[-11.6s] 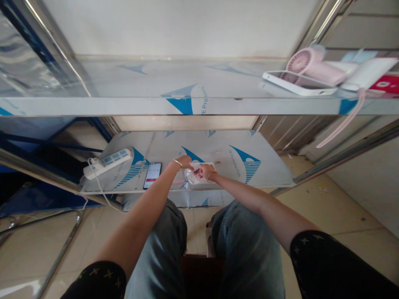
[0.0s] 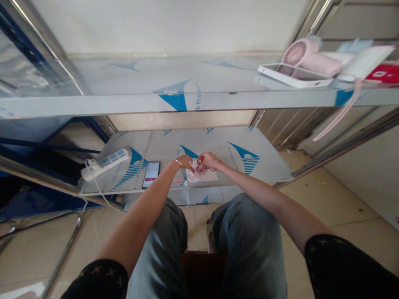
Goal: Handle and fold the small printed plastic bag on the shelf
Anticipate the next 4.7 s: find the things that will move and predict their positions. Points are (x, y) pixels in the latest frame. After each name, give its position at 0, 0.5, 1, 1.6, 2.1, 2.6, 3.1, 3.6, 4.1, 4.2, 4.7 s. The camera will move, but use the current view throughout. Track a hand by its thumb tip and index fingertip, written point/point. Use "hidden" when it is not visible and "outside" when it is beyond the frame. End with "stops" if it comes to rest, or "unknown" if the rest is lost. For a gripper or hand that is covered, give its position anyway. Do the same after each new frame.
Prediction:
small clear plastic bag: (196, 165) (196, 163) (199, 161) (203, 159) (206, 153) (205, 152) (205, 153) (205, 154) (204, 155) stops
left hand: (193, 173)/(192, 165) (193, 172)/(191, 166) (198, 160)/(191, 162) (205, 154)/(202, 155) (204, 151)/(201, 152) (202, 151)/(200, 153) (202, 152)/(201, 154) (204, 154)/(202, 155) (204, 154)/(203, 156) stops

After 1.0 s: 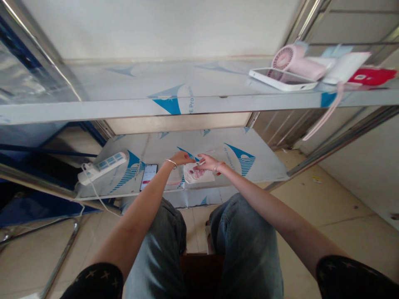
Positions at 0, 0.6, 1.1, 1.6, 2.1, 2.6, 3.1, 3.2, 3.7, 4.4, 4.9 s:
small clear plastic bag: (196, 163) (200, 160) (202, 154) (201, 154) (201, 154) (201, 156) (200, 156) (200, 156) (199, 158) (199, 162) (199, 164)
left hand: (195, 162)/(189, 163) (202, 156)/(198, 157) (200, 153)/(197, 153) (199, 153)/(196, 154) (199, 154)/(198, 156) (200, 156)/(198, 157) (200, 156)/(199, 158) (200, 156)/(199, 158) (202, 157)/(201, 160) (198, 162)/(198, 164) (197, 163)/(198, 165)

